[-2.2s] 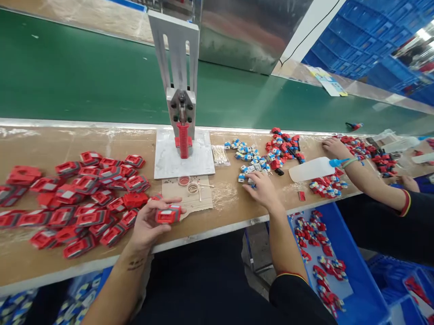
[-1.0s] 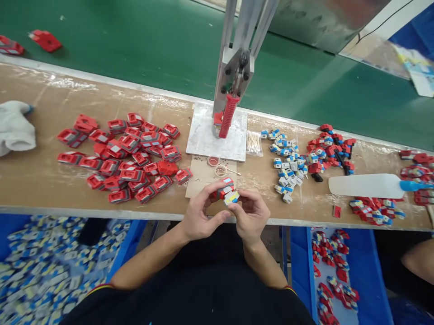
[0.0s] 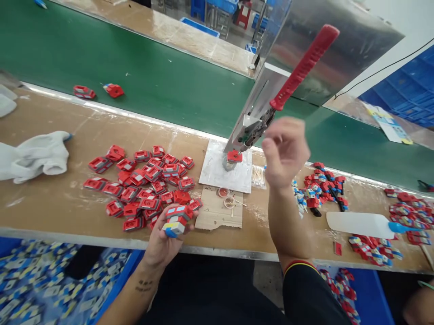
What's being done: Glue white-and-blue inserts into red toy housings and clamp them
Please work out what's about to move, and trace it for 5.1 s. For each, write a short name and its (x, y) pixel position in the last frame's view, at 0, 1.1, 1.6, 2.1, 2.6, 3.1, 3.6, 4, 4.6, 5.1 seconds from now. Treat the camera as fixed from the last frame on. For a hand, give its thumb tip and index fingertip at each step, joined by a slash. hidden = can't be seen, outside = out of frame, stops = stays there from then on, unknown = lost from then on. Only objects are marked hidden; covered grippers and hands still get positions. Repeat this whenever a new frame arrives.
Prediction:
red toy housing: (179, 214) (233, 155) (235, 156) (234, 156) stops
red toy housing: (84, 91) (84, 91) (84, 91) (84, 91) (84, 91) (84, 91) (156, 107) (172, 135) (215, 210) (214, 213)
red toggle clamp lever: (305, 66) (305, 66) (254, 162) (259, 157) (252, 162) (242, 160) stops
wooden glue swab: (239, 203) (239, 203) (239, 203) (239, 203) (239, 203) (239, 203) (239, 203) (239, 202) (236, 201) (223, 212)
left hand: (161, 232)/(175, 210) (231, 163)/(235, 152) (234, 163)/(239, 153) (234, 163)/(239, 153) (238, 164)/(238, 156) (234, 167)/(239, 157) (167, 85)/(164, 77) (179, 149)/(165, 116) (224, 218)/(218, 204) (224, 220)/(218, 208)
right hand: (269, 136)/(270, 131) (326, 86)/(315, 63) (225, 221)/(227, 207) (241, 203)/(238, 204) (231, 200)/(232, 204) (232, 203)/(233, 208) (255, 225)/(251, 232) (239, 207)/(237, 201) (238, 201)/(236, 204) (228, 211)/(227, 211)

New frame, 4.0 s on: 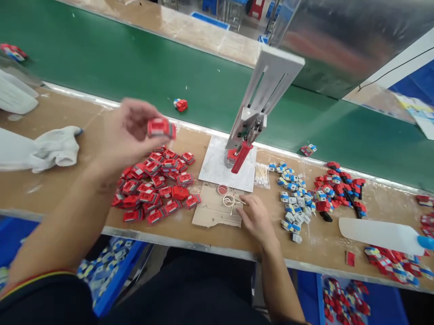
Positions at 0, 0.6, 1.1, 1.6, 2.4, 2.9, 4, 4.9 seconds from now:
red toy housing: (161, 128) (210, 208) (210, 211) stops
wooden glue swab: (239, 200) (234, 199) (218, 210) (218, 214) (219, 212) (222, 211) (235, 206) (219, 216)
left hand: (175, 143)/(159, 109) (219, 217)/(215, 202) (219, 219)/(215, 206) stops
right hand: (238, 206)/(236, 199) (235, 200)/(234, 203) (223, 209)/(221, 210) (222, 211)/(220, 211) (222, 212)/(217, 212) (225, 211)/(218, 210) (240, 204)/(236, 204) (222, 215)/(214, 214)

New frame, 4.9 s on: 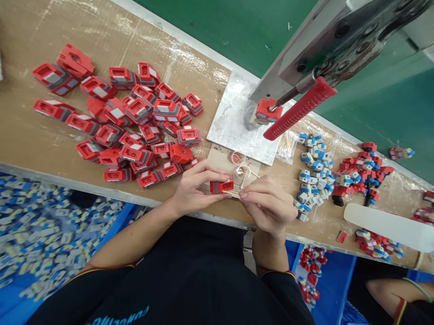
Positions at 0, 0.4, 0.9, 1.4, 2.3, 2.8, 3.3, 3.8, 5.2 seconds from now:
red toy housing: (221, 186) (222, 187) (221, 186) (219, 180) (242, 214) (232, 213) (236, 208) (231, 209) (180, 172)
white-and-blue insert: hidden hidden hidden hidden (274, 230) (257, 229) (247, 216) (244, 213) (178, 187)
wooden glue swab: (233, 193) (242, 188) (253, 190) (254, 174) stops
left hand: (234, 197)/(231, 181) (235, 198)/(230, 181) (233, 198)/(228, 180) (223, 187)/(220, 172) (247, 230)/(252, 206) (236, 229)/(242, 198) (237, 218)/(239, 216) (228, 209)/(241, 214) (170, 198)/(170, 160)
right hand: (242, 196)/(235, 197) (251, 190)/(247, 194) (268, 193)/(267, 194) (324, 186)/(325, 175) (267, 260)/(275, 212) (235, 240)/(253, 216) (224, 223)/(246, 212) (236, 220)/(239, 207) (273, 166)/(264, 150)

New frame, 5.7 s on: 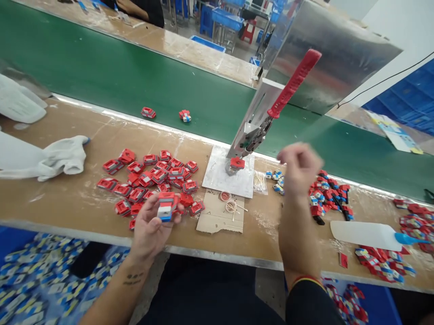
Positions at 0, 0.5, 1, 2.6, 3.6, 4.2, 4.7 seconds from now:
red toy housing: (237, 163) (273, 153) (291, 165) stops
red toy housing: (167, 200) (200, 164) (232, 154) (236, 162) stops
red toy housing: (149, 113) (149, 113) (149, 113) (149, 113) (200, 123) (212, 196) (209, 197)
red toggle clamp lever: (294, 83) (294, 83) (294, 83) (250, 173) (243, 164) stops
wooden glue swab: (241, 208) (241, 208) (241, 208) (241, 208) (247, 213) (225, 202) (234, 206)
left hand: (159, 215)/(162, 193) (208, 175)/(199, 166) (231, 166)/(229, 156) (234, 169)/(238, 164) (201, 128)/(202, 124) (208, 197)/(210, 192) (218, 214)/(220, 195)
right hand: (278, 137)/(273, 145) (260, 157)/(267, 157) (288, 120)/(291, 121) (241, 182)/(257, 192) (254, 223)/(253, 226) (228, 205)/(225, 206) (230, 203)/(227, 206)

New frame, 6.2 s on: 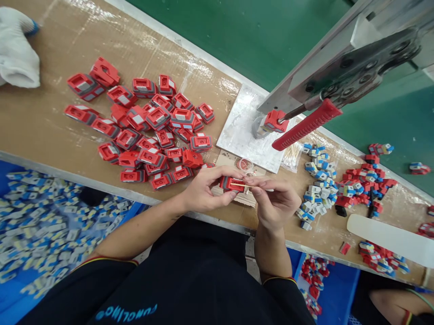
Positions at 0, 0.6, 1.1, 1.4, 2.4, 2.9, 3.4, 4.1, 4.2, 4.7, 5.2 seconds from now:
red toy housing: (233, 184) (233, 184) (234, 185) (236, 186) (240, 189) (242, 180) (241, 183) (240, 181) (244, 182) (278, 192) (302, 232)
white-and-blue insert: hidden hidden hidden hidden hidden hidden hidden hidden hidden (309, 196) (287, 223)
wooden glue swab: (244, 185) (245, 184) (248, 191) (244, 192) (248, 190) (257, 178) (251, 184) (267, 182) (256, 180) (263, 182) (263, 182)
left hand: (236, 195)/(244, 181) (237, 195)/(243, 181) (240, 196)/(242, 183) (240, 197)/(242, 184) (236, 196)/(241, 186) (232, 186)/(239, 178) (233, 187)/(243, 180) (233, 187)/(241, 180) (232, 187)/(240, 180) (233, 183)/(242, 176) (251, 216)/(250, 199)
right hand: (252, 187)/(256, 188) (252, 189)/(256, 192) (255, 194)/(259, 197) (251, 194)/(254, 197) (255, 193)/(254, 198) (259, 179)/(256, 181) (256, 184)/(256, 186) (269, 183)/(268, 183) (257, 182)/(254, 182) (307, 196)/(309, 192) (284, 224)/(293, 228)

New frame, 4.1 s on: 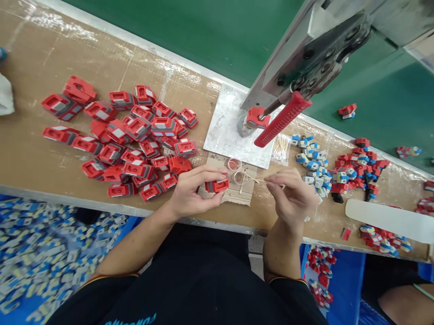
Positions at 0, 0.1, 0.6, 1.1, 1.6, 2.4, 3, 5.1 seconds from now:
red toy housing: (257, 117) (257, 117) (257, 117) (257, 117) (257, 117) (257, 117) (257, 117) (307, 103)
red toy housing: (216, 185) (218, 185) (222, 182) (243, 201) (244, 209) (236, 218) (181, 179) hidden
white-and-blue insert: hidden hidden (304, 187) (280, 218) (274, 232) (233, 235) (164, 190) hidden
wooden glue swab: (256, 180) (247, 178) (253, 179) stops
left hand: (223, 189)/(229, 181) (222, 189)/(228, 182) (222, 185)/(228, 178) (243, 216)/(241, 199) (245, 231)/(249, 204) (230, 233)/(238, 218) (163, 196)/(170, 171) unknown
right hand: (257, 180)/(256, 181) (248, 180)/(244, 180) (302, 188)/(304, 184) (278, 219)/(285, 223) (264, 235)/(284, 230) (231, 240)/(239, 205) (277, 207)/(285, 182) (307, 94)/(321, 90)

